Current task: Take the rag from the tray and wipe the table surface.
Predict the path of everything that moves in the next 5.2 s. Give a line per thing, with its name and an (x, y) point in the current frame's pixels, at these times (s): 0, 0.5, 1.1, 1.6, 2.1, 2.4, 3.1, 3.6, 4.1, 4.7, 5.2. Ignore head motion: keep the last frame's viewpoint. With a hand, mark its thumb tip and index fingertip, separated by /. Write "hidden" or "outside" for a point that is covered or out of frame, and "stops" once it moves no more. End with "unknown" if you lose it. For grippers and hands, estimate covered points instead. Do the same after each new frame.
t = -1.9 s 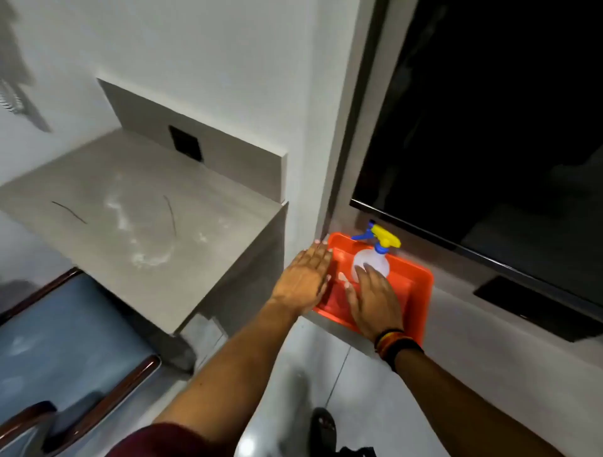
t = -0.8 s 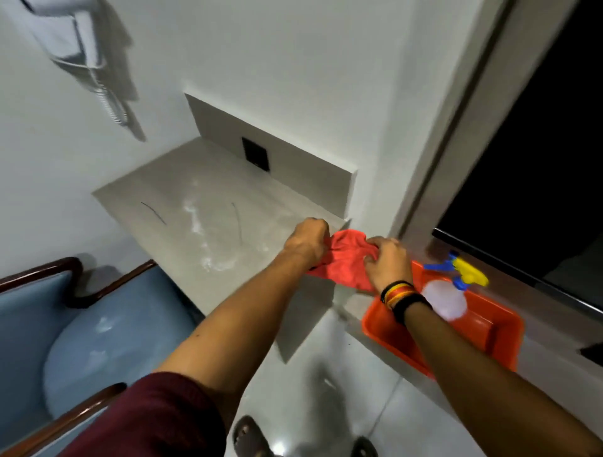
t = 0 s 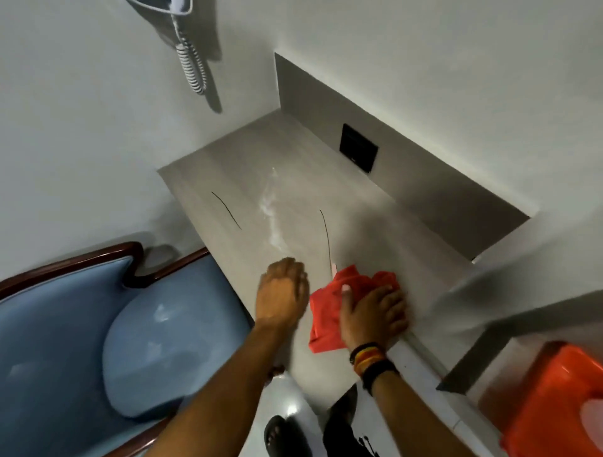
red cloth rag: (345, 306) (333, 280) (320, 273) (326, 263) (322, 233) (364, 289) (332, 271) (338, 248) (266, 188) (243, 186) (232, 198)
left hand: (304, 275)/(302, 267) (246, 247)/(231, 232) (246, 247)/(230, 232) (246, 246)/(230, 232) (245, 247)/(230, 232) (248, 246)/(230, 232) (248, 247)/(231, 232) (247, 243)/(230, 228) (244, 240)/(229, 224) (244, 240)/(231, 225) (251, 271)/(235, 259)
right hand: (346, 289)/(389, 288) (317, 282)/(331, 253) (303, 265)/(322, 242) (316, 258)/(326, 234) (311, 232)/(322, 212) (355, 284)/(368, 263) (315, 269)/(335, 246) (332, 255)/(335, 231) (258, 190)/(260, 171) (237, 190)/(233, 175) (223, 201)/(218, 184)

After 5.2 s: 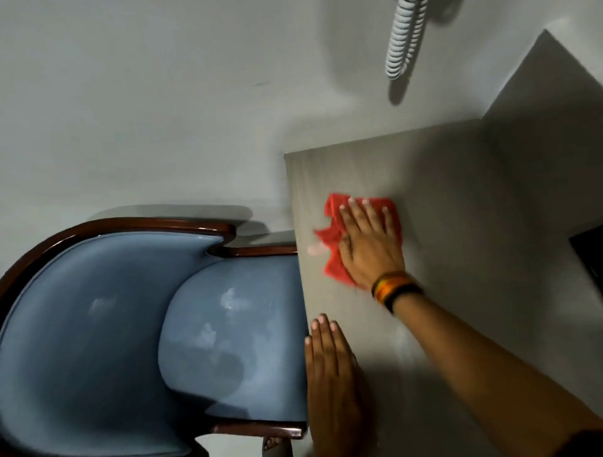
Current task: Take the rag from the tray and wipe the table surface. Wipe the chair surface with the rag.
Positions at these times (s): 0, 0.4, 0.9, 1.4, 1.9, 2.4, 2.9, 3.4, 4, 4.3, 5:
red cloth rag: (360, 236) (346, 232) (347, 236) (351, 263) (350, 260) (356, 255) outside (383, 372) outside outside (229, 355)
left hand: (346, 363)/(330, 328) (349, 372)/(332, 330) (354, 369)/(333, 328) (354, 370)/(333, 329) (351, 371)/(329, 330) (365, 238)/(347, 214) outside/(411, 416) (401, 360)/(398, 322) outside outside (228, 326)/(236, 311)
right hand: (347, 237)/(349, 208) (334, 234)/(335, 207) (336, 243)/(337, 215) (340, 268)/(340, 240) (337, 264)/(341, 236) (441, 297)/(459, 268) (443, 295)/(454, 269) (452, 318)/(457, 291) outside outside (241, 361)/(250, 356)

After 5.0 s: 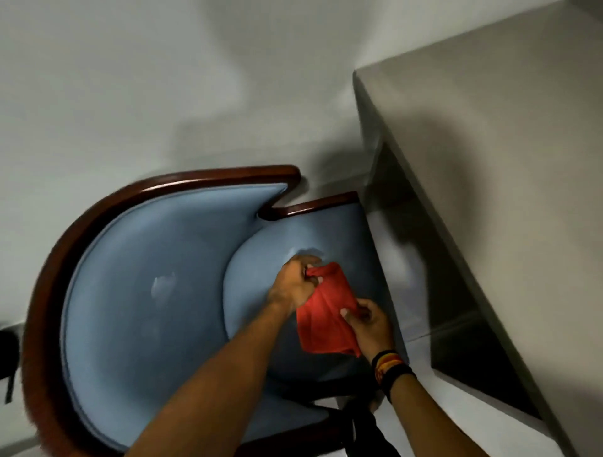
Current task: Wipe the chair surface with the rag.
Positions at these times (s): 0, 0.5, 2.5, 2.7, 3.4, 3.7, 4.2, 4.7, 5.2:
red cloth rag: (327, 311) (300, 271) (327, 343) (316, 348) (240, 376) (195, 423) (156, 345) (147, 349) (183, 338)
left hand: (319, 280)/(322, 263) (254, 280)/(245, 262) (312, 331)/(282, 340) (316, 335)/(287, 347) (211, 328)/(190, 317) (171, 367)/(178, 354) (96, 400)/(123, 373) stops
right hand: (343, 314)/(349, 307) (292, 269)/(300, 246) (318, 272)/(321, 251) (332, 341)/(331, 317) (249, 355)/(246, 353) (190, 406)/(173, 370) (147, 354)/(161, 323) (141, 363)/(152, 330) (181, 341)/(188, 308)

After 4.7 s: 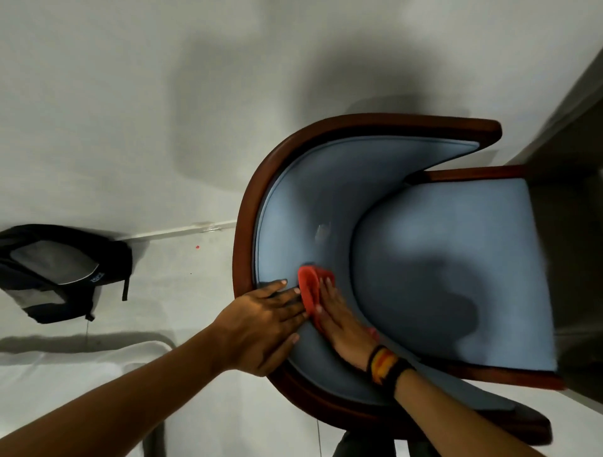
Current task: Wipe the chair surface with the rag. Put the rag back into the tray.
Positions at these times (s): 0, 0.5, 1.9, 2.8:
red cloth rag: (318, 294) (335, 289) (515, 352) hidden
left hand: (293, 335)/(302, 313) (291, 337)/(301, 314) (470, 324)/(471, 322) unknown
right hand: (315, 306)/(319, 276) (334, 291)/(340, 261) (564, 373)/(565, 346) unknown

